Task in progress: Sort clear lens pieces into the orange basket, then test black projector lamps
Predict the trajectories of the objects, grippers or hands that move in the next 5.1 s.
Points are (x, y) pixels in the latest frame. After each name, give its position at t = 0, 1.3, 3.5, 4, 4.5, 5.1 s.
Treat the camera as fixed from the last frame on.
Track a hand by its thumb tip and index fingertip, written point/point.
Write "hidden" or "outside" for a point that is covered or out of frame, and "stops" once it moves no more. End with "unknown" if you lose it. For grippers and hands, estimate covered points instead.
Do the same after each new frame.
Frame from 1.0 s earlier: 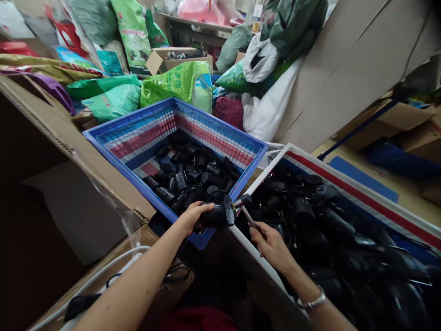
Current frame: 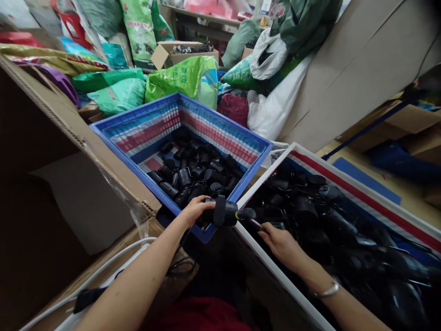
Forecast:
black projector lamp: (220, 212) (213, 213) (334, 185) hidden hidden hidden
small mallet with yellow tip: (253, 221) (239, 208) (239, 216) stops
left hand: (214, 200)/(214, 200) (200, 214)/(198, 202) (165, 232)/(161, 212) (143, 232)/(145, 222) (127, 253)/(133, 240) (91, 294)/(147, 263)
right hand: (263, 232)/(261, 234) (247, 217)/(243, 213) (330, 177)/(332, 173) (193, 190)/(193, 179) (197, 177)/(196, 172) (185, 196)/(177, 178)

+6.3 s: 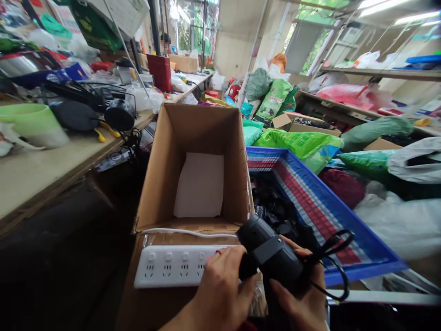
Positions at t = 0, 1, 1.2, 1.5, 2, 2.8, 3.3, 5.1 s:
black projector lamp: (270, 255) (217, 219) (215, 220) (215, 222) (230, 226) (228, 238) (227, 239) (257, 260)
left hand: (251, 273)/(250, 255) (191, 226)/(184, 216) (191, 228)/(185, 219) (191, 229)/(185, 221) (206, 226)/(203, 217) (200, 230)/(200, 220) (198, 234)/(198, 223) (243, 294)/(257, 266)
right hand: (272, 274)/(292, 251) (242, 260)/(241, 255) (238, 264)/(234, 259) (237, 270)/(230, 264) (237, 275)/(232, 270) (233, 271)/(230, 264) (233, 271)/(232, 267) unknown

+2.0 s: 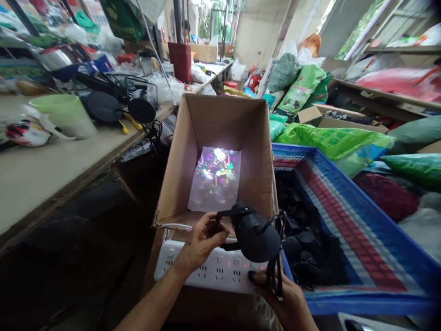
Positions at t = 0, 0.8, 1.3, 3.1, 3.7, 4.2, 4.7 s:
black projector lamp: (254, 234) (251, 247) (251, 248) (297, 286) outside hidden hidden
left hand: (228, 232)/(225, 221) (222, 236)/(222, 223) (220, 239)/(220, 226) (276, 323)/(300, 298) outside/(342, 308) (272, 271)/(272, 251) (270, 259)/(266, 248)

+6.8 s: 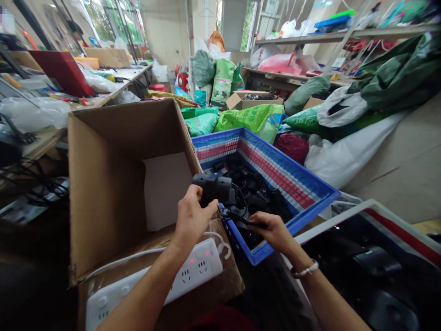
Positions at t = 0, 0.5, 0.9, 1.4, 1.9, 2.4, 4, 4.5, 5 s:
black projector lamp: (216, 190) (218, 191) (223, 191) (212, 191) (227, 193) (164, 230) (156, 237) (161, 238) (166, 233)
left hand: (216, 200)/(208, 197) (218, 198)/(210, 191) (225, 203)/(219, 196) (211, 202)/(203, 195) (213, 210)/(203, 190) (128, 266)/(119, 238) (136, 257)/(129, 247) (137, 264)/(131, 248) (143, 262)/(142, 252)
right hand: (248, 227)/(250, 228) (308, 193)/(301, 193) (241, 221)/(251, 214) (262, 204)/(259, 198) (238, 222)/(237, 220) (207, 263)/(201, 263) unknown

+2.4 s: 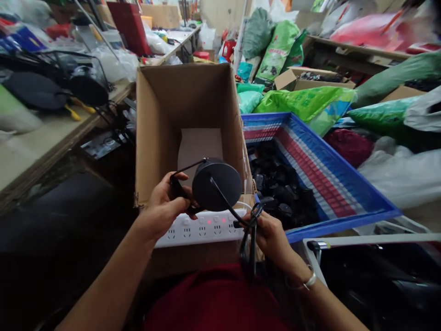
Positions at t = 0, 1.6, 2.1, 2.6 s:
black projector lamp: (216, 186) (204, 191) (208, 192) (211, 191)
left hand: (192, 201)/(185, 178) (188, 200)/(183, 191) (189, 206)/(184, 192) (193, 205)/(193, 198)

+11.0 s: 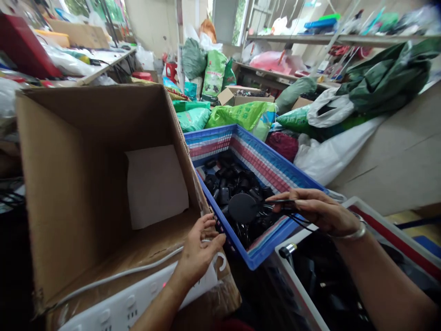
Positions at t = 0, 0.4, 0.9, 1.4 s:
black projector lamp: (243, 210) (208, 248) (193, 284) (197, 250)
left hand: (222, 233)/(214, 216) (187, 247)/(180, 229) (180, 297)/(179, 255) (180, 268)/(180, 260)
right hand: (294, 202)/(288, 210) (281, 262)/(263, 225) (205, 313)/(202, 245) (211, 258)/(217, 216)

